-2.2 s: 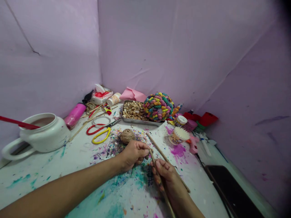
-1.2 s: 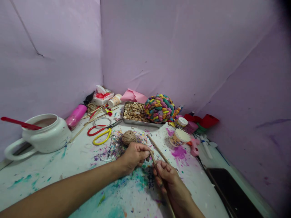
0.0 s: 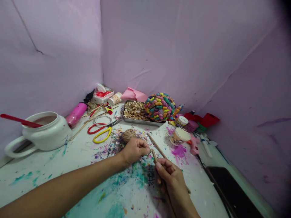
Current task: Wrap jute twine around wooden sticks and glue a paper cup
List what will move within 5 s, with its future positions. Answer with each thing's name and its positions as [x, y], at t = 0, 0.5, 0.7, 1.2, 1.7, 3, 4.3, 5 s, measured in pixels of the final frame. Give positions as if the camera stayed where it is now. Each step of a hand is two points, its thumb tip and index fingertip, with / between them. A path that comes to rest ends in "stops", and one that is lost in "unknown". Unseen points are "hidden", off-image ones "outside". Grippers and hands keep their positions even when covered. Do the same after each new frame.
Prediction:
left hand: [153, 151]/[149, 153] [153, 152]/[151, 154] [153, 152]/[152, 153] [154, 152]/[151, 153] [155, 151]/[149, 151] [152, 152]/[151, 153] [155, 152]/[155, 156] [157, 153]/[154, 155]
right hand: [154, 161]/[155, 164] [156, 162]/[155, 171] [157, 162]/[153, 170] [152, 163]/[152, 165] [156, 161]/[154, 167] [157, 161]/[155, 168] [161, 162]/[157, 167] [162, 166]/[159, 168]

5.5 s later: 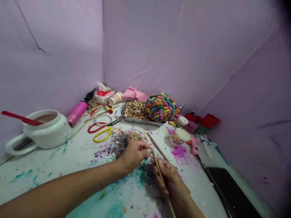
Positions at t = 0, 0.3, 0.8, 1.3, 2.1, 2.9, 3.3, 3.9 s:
twine-wrapped wooden stick: [164, 185] [167, 186] [167, 186] [168, 185] [167, 185] [168, 184] [164, 184] [170, 186]
left hand: [153, 151]/[153, 155] [154, 152]/[152, 156] [155, 153]/[153, 156] [156, 153]/[152, 153] [156, 158]/[152, 154] [160, 156]/[155, 153] [157, 154]/[153, 154] [159, 158]/[158, 160]
right hand: [158, 160]/[153, 165] [155, 160]/[157, 163] [156, 160]/[157, 162] [159, 162]/[157, 163] [157, 162]/[158, 162] [162, 162]/[158, 168] [159, 159]/[154, 164] [160, 157]/[157, 153]

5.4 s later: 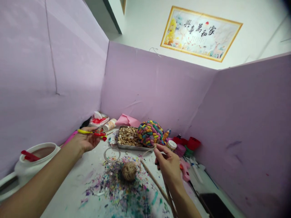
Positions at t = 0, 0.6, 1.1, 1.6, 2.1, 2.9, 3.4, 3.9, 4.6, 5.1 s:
twine-wrapped wooden stick: [165, 185] [174, 162] [172, 163] [162, 166] [162, 167] [162, 164] [154, 167] [152, 173] [152, 179] [150, 171]
red and yellow scissors: [94, 133] [146, 181] [147, 185] [143, 182] [142, 181] [99, 147] [90, 152] stops
left hand: [99, 128]/[100, 130] [156, 191]/[155, 179] [163, 200]/[159, 188] [161, 188]/[155, 186] [161, 186]/[153, 184] [98, 151]/[97, 147] [122, 148]/[121, 151] [145, 166]/[144, 167] [147, 170]/[146, 172] [143, 167]/[142, 170]
right hand: [154, 147]/[153, 145] [164, 150]/[161, 146] [164, 151]/[161, 146] [156, 156]/[152, 150] [155, 156]/[151, 150] [155, 156]/[152, 150] [146, 159]/[144, 155] [147, 165]/[143, 158] [144, 165]/[143, 168] [146, 167]/[144, 164]

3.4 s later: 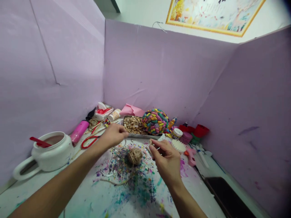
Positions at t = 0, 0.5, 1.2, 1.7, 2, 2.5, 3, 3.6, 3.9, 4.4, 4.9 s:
twine-wrapped wooden stick: [160, 152] [157, 157] [157, 163] [155, 155] [156, 159] [162, 172] [167, 193] [169, 183] [172, 168] [171, 179] [171, 169]
ball of jute twine: [134, 156] [134, 156] [134, 156] [134, 156] [134, 156] [134, 156] [134, 156] [137, 153] [124, 145] [100, 111] [109, 109]
thin white tape roll: [120, 143] [120, 143] [120, 143] [120, 143] [120, 143] [120, 143] [120, 142] [153, 161] [136, 153] [105, 110] [120, 123]
left hand: [127, 135]/[126, 138] [150, 151]/[149, 153] [152, 155]/[151, 157] [148, 152]/[147, 155] [149, 154]/[149, 156] [144, 154]/[146, 154] [117, 149]/[120, 149] [152, 186]/[155, 171] [131, 167]/[136, 157] [112, 119]/[112, 117] unknown
right hand: [151, 145]/[149, 141] [152, 151]/[148, 144] [149, 150]/[148, 153] [151, 152]/[148, 149] [150, 151]/[150, 153] [159, 157]/[161, 161] [159, 156]/[159, 160] [167, 158]/[164, 159] [170, 156]/[166, 157] [169, 156]/[165, 158] [169, 154]/[166, 162]

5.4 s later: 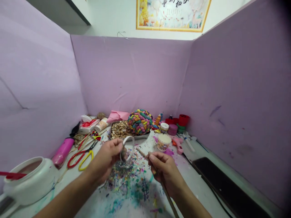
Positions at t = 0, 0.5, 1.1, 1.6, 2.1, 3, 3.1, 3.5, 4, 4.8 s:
twine-wrapped wooden stick: [164, 187] [153, 172] [154, 172] [162, 184] [161, 174] [158, 175] [157, 175] [152, 182] [156, 177] [156, 179]
thin white tape roll: [127, 149] [133, 161] [140, 163] [140, 163] [139, 161] [135, 166] [135, 166] [133, 172] [134, 167] [133, 169]
left hand: [125, 142]/[124, 146] [132, 154]/[132, 157] [134, 164]/[139, 162] [135, 165]/[135, 167] [130, 168]/[134, 168] [126, 167]/[132, 166] [126, 167]/[131, 166] [130, 172]/[131, 173] [124, 170]/[128, 168] [124, 169]/[129, 169]
right hand: [148, 155]/[149, 163] [144, 162]/[143, 166] [144, 166]/[141, 168] [144, 169]/[139, 169] [149, 162]/[143, 161] [145, 167]/[142, 167] [144, 168]/[141, 168] [138, 178]/[135, 178] [144, 173]/[142, 174] [143, 175]/[139, 175]

